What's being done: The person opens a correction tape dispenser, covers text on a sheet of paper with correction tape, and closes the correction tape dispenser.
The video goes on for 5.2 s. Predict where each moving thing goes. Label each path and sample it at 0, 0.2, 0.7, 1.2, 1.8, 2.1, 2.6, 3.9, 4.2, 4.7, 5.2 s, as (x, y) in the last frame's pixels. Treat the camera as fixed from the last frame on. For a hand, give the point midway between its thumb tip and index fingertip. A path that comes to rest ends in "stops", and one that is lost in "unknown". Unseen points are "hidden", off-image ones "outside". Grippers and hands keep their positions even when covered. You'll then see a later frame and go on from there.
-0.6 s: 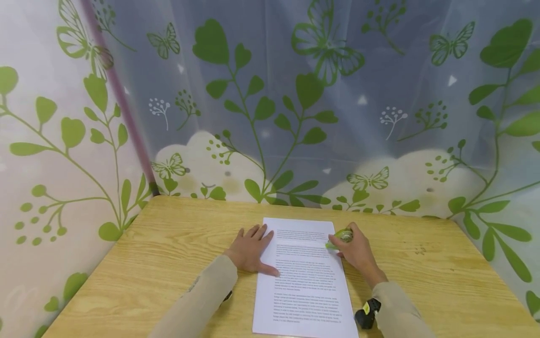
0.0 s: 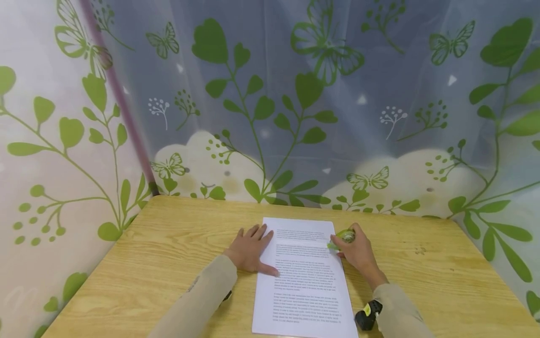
green correction tape dispenser: (344, 237) (344, 237) (341, 233) (293, 234) (292, 235) (291, 234) (288, 233) (296, 233) (299, 234) (303, 234) (306, 235)
right hand: (336, 234) (336, 232) (336, 223) (290, 228) (287, 230) (286, 230) (284, 228) (291, 230) (294, 231) (297, 231) (300, 232)

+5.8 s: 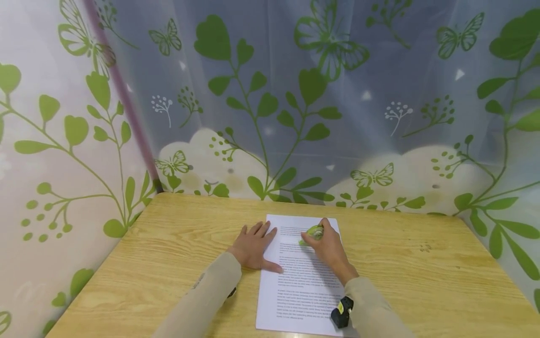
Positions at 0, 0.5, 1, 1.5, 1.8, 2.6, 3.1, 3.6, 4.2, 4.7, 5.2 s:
green correction tape dispenser: (314, 232) (317, 233) (322, 235) (326, 235) (329, 235) (336, 235) (341, 235) (346, 236) (348, 237) (349, 236) (360, 234)
right hand: (307, 230) (310, 230) (315, 231) (319, 232) (322, 232) (328, 233) (332, 234) (337, 234) (340, 234) (340, 234) (356, 223)

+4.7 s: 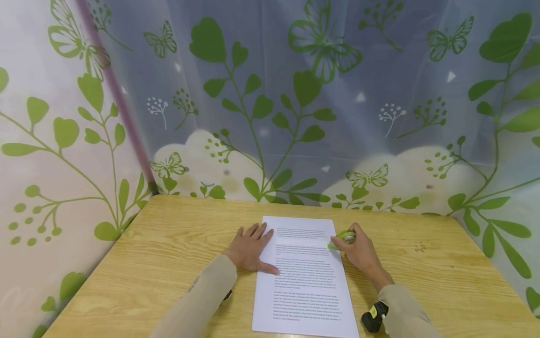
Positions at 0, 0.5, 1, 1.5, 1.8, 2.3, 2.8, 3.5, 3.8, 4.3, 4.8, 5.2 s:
green correction tape dispenser: (345, 237) (355, 234) (320, 228) (293, 234) stops
right hand: (336, 234) (352, 223) (313, 221) (288, 226) stops

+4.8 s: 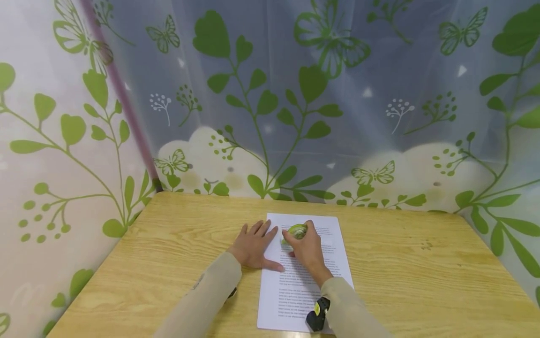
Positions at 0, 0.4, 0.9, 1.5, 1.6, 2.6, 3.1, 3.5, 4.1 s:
green correction tape dispenser: (296, 232) (298, 232) (300, 233) (304, 233) (305, 233) (309, 234) (312, 234) (316, 235) (319, 235)
right hand: (290, 227) (292, 228) (294, 229) (296, 229) (297, 229) (302, 230) (305, 231) (308, 232) (312, 232)

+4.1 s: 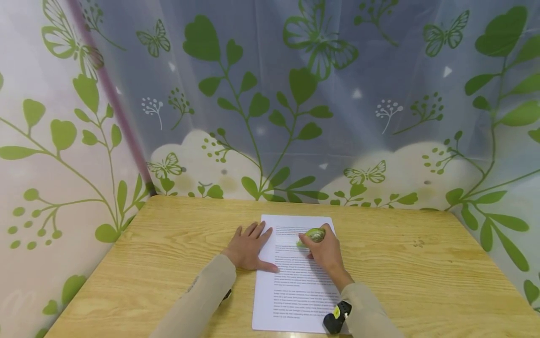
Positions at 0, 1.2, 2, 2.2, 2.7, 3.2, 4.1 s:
green correction tape dispenser: (313, 236) (321, 236) (330, 236) (331, 236) (337, 236) (341, 237) (345, 237)
right hand: (306, 232) (313, 233) (321, 232) (322, 232) (327, 232) (330, 233) (334, 233)

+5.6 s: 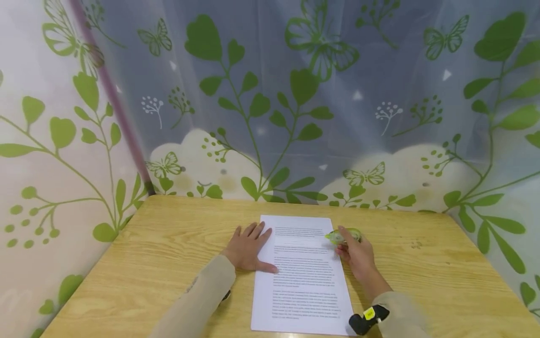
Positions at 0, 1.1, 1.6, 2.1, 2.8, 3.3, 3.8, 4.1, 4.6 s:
green correction tape dispenser: (343, 236) (291, 236) (289, 235) (290, 235) (295, 236) (298, 236) (303, 236) (305, 237) (308, 236)
right hand: (337, 225) (286, 230) (284, 229) (286, 230) (289, 231) (292, 232) (296, 232) (298, 233) (302, 233)

